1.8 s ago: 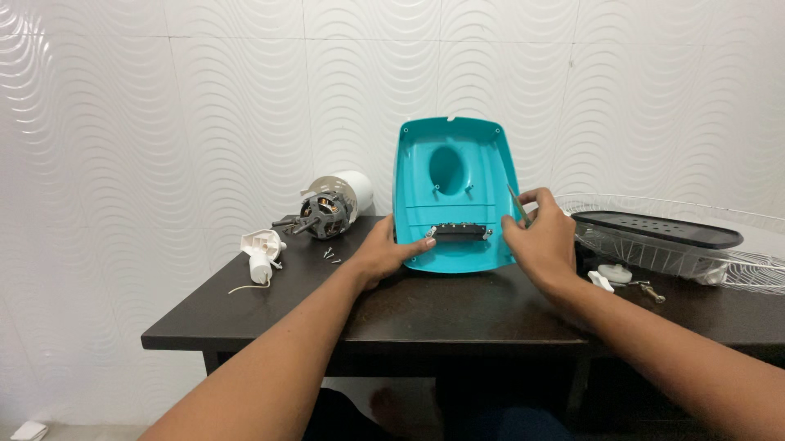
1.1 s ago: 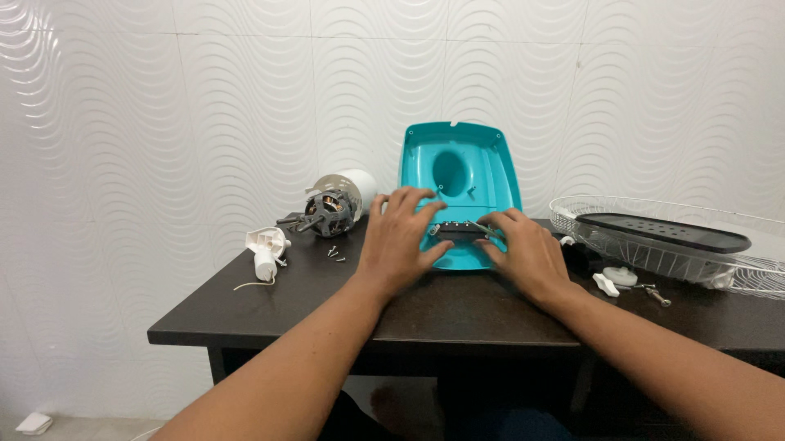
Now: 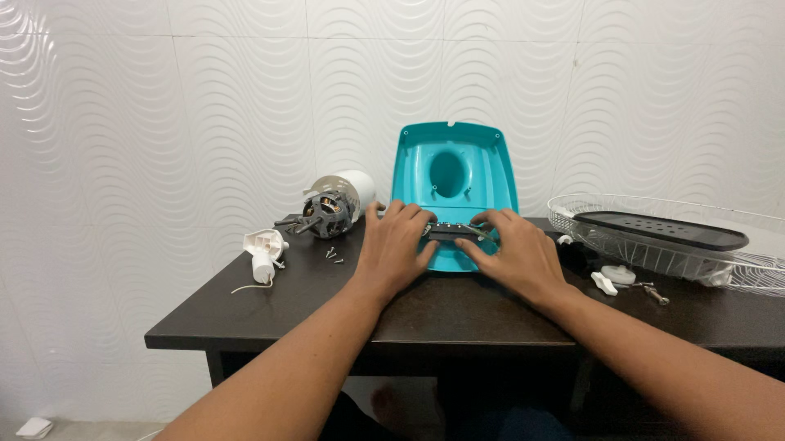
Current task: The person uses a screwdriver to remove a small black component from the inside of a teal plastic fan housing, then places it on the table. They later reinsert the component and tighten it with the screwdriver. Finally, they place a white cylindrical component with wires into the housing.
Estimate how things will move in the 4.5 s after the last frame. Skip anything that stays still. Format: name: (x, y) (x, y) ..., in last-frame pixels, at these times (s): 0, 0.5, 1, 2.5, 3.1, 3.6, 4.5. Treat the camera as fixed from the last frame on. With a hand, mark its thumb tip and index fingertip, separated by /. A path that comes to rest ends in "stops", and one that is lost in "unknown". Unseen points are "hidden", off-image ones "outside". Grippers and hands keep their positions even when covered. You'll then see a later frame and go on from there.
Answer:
teal plastic fan housing: (455, 196) (445, 196) (441, 196) (439, 196) (466, 196) (462, 197) (457, 197)
green-handled screwdriver: (481, 233) (473, 239) (470, 241) (468, 244) (496, 233) stops
left hand: (433, 245)/(430, 222) (437, 230)/(434, 230) (437, 226)/(425, 229) (439, 225)/(424, 230) (436, 210)/(428, 212) (423, 201)/(416, 206) (271, 269)/(269, 256)
right hand: (462, 247)/(479, 229) (461, 249)/(467, 230) (459, 253)/(463, 229) (458, 257)/(459, 231) (490, 245)/(494, 226) (492, 242)/(491, 219) (488, 239)/(487, 221)

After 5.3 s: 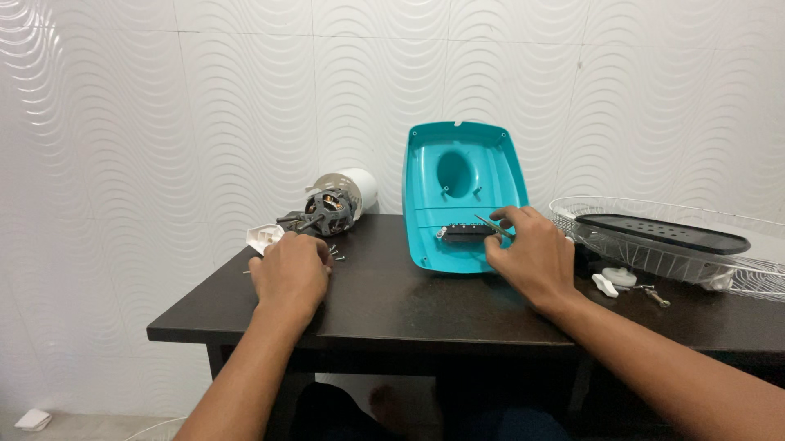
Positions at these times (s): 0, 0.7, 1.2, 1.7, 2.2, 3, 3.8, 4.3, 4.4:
teal plastic fan housing: (464, 197) (467, 198) (467, 198) (467, 199) (468, 199) (487, 193) stops
green-handled screwdriver: (498, 228) (490, 240) (494, 239) (504, 236) (530, 220) stops
white cylindrical capacitor with wires: hidden (440, 234) (468, 241) (473, 235) (504, 219) stops
left hand: (325, 270)/(327, 269) (438, 214)/(438, 211) (470, 215)/(472, 215) (439, 195)/(396, 161) (445, 224)/(426, 213) (465, 234)/(443, 191) (469, 236)/(449, 191) stops
right hand: (494, 239)/(496, 220) (462, 239)/(471, 211) (476, 228)/(480, 212) (478, 223)/(485, 212) (515, 210)/(520, 201) stops

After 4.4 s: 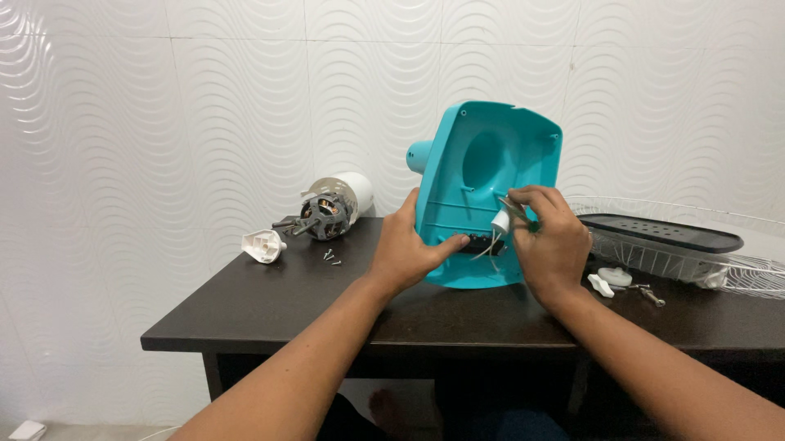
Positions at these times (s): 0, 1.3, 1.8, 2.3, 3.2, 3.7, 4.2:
teal plastic fan housing: (486, 195) (456, 190) stops
green-handled screwdriver: (521, 214) (515, 202) (516, 200) (515, 202) (509, 201) (512, 203) (506, 206)
white cylindrical capacitor with wires: (502, 222) (477, 204) stops
left hand: (468, 238)/(446, 189) (450, 225)/(421, 198) (449, 227)/(420, 195) stops
right hand: (514, 209)/(511, 196) (521, 214)/(516, 202) (517, 210)/(512, 195) (515, 210)/(509, 197) (510, 199)/(520, 208) (509, 210)/(518, 199) (511, 199)/(526, 225)

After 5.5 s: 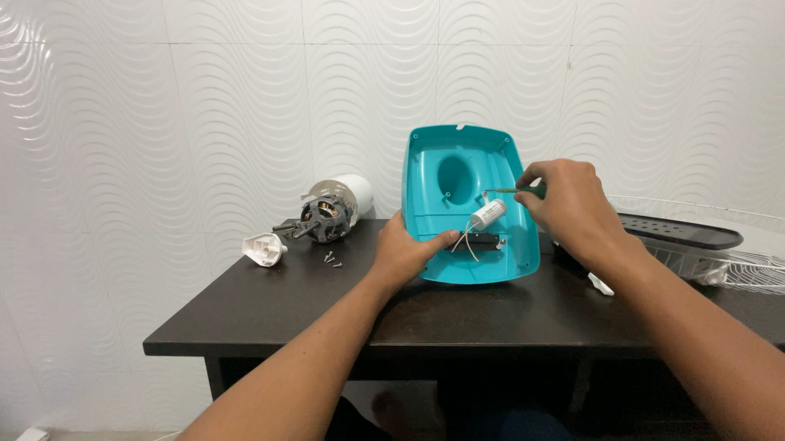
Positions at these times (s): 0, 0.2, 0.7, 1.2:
green-handled screwdriver: (522, 190) (522, 191) (508, 186) (501, 189)
right hand: (519, 202)/(525, 191) (520, 204)/(522, 194) (513, 194)/(517, 186) (499, 185)/(516, 178)

